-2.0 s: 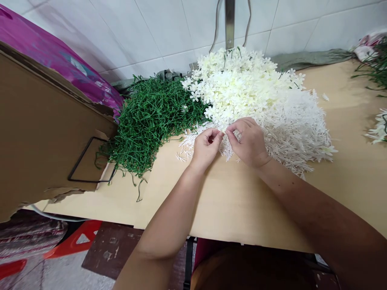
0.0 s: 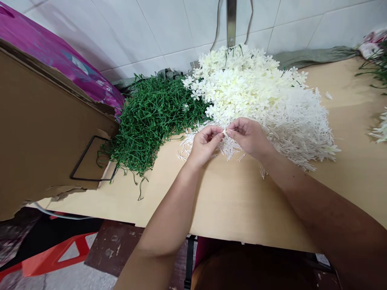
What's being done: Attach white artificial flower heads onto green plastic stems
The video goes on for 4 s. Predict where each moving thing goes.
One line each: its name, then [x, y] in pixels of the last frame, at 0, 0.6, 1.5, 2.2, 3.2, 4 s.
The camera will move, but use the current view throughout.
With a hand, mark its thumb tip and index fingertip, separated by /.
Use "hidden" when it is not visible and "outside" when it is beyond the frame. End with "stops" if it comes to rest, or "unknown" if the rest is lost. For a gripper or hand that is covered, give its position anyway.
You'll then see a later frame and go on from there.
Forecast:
green plastic stem: hidden hidden hidden hidden [187, 133] [180, 121]
left hand: [227, 133]/[222, 133] [225, 135]/[220, 137] [198, 132]/[198, 129] [194, 126]/[200, 124] [190, 133]/[192, 132] [178, 115]/[180, 112]

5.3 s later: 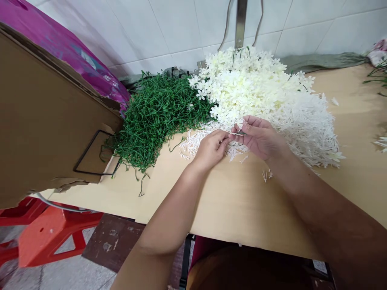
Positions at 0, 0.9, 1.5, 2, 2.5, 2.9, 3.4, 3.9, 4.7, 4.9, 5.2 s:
white artificial flower head: [239, 128] [237, 131] [233, 133] [232, 134] [233, 136] [232, 135] [233, 133] [235, 136] [236, 139] [234, 137] [239, 129]
green plastic stem: [233, 139] [228, 147] [225, 155] [225, 154] [227, 156] [229, 156] [226, 155] [227, 157] [228, 159] [229, 156] [231, 138]
left hand: [230, 139]/[231, 142] [228, 134]/[227, 141] [228, 134]/[226, 143] [228, 135]/[226, 144] [231, 137]/[228, 147] [232, 138]/[228, 146] [232, 134]/[228, 144] [233, 137]/[227, 147] [236, 138]/[230, 149] [236, 136]/[230, 146] [223, 123]/[227, 140]
right hand: [238, 124]/[242, 126] [232, 131]/[238, 132] [227, 135]/[234, 135] [229, 136]/[235, 137] [229, 138]/[235, 138] [226, 140]/[235, 139] [233, 137]/[237, 136] [232, 141]/[239, 139] [230, 144]/[240, 141] [230, 141]/[239, 140] [234, 135]/[242, 130]

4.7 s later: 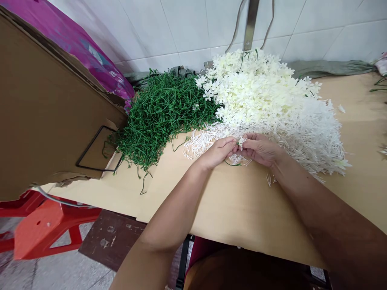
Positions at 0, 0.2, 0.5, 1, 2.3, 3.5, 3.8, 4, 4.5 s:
white artificial flower head: [241, 142] [241, 139] [247, 132] [245, 151] [252, 197] stops
green plastic stem: [233, 161] [234, 158] [238, 141] [234, 144] [240, 184] stops
white artificial flower head: hidden hidden hidden hidden hidden [223, 127] [223, 125] [225, 127] [233, 131]
left hand: [242, 141]/[235, 151] [242, 138]/[235, 149] [230, 125]/[232, 142] [229, 129]/[236, 138] [242, 171]/[241, 173] [220, 128]/[221, 127] [222, 127]/[222, 122] [225, 132]/[225, 127] [232, 136]/[228, 135]
right hand: [236, 146]/[245, 144] [235, 143]/[245, 143] [241, 137]/[249, 133] [246, 150]/[247, 150] [255, 160]/[251, 163] [246, 134]/[246, 136] [240, 134]/[238, 133] [239, 132]/[240, 132] [241, 132]/[240, 135]

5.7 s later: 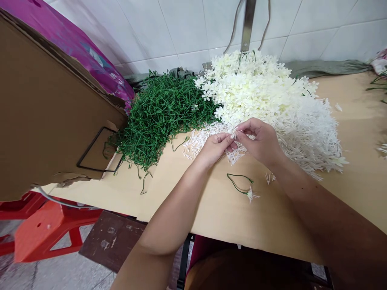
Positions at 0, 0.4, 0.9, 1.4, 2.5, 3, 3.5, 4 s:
white artificial flower head: [251, 194] [251, 194] [251, 194] [251, 194] [244, 150] stops
green plastic stem: [239, 182] [239, 182] [239, 182] [241, 185] [234, 149] stops
white artificial flower head: [234, 134] [233, 131] [234, 133] [253, 120] [241, 134] [238, 134] stops
left hand: [240, 135]/[235, 142] [236, 134]/[230, 134] [235, 137]/[231, 137] [250, 179]/[249, 175] [236, 139]/[235, 139] [239, 137]/[232, 139] [237, 139]/[232, 140] [238, 136]/[231, 140]
right hand: [236, 134]/[237, 134] [236, 133]/[241, 134] [230, 135]/[236, 133] [246, 122]/[253, 123] [238, 137]/[244, 137] [239, 135]/[242, 137] [235, 136]/[242, 136] [233, 138]/[241, 137]

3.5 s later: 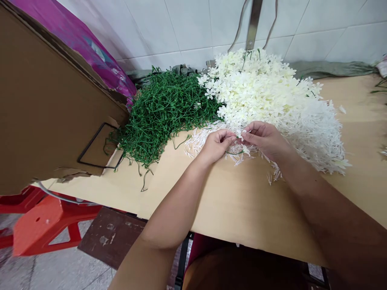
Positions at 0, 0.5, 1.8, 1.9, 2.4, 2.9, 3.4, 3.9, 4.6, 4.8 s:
left hand: [240, 139]/[235, 140] [241, 135]/[234, 140] [240, 136]/[231, 141] [241, 135]/[232, 142] [238, 133]/[233, 140] [237, 135]/[233, 140] [231, 134]/[231, 139] [229, 135]/[234, 142] [233, 133]/[231, 143] [234, 133]/[229, 143]

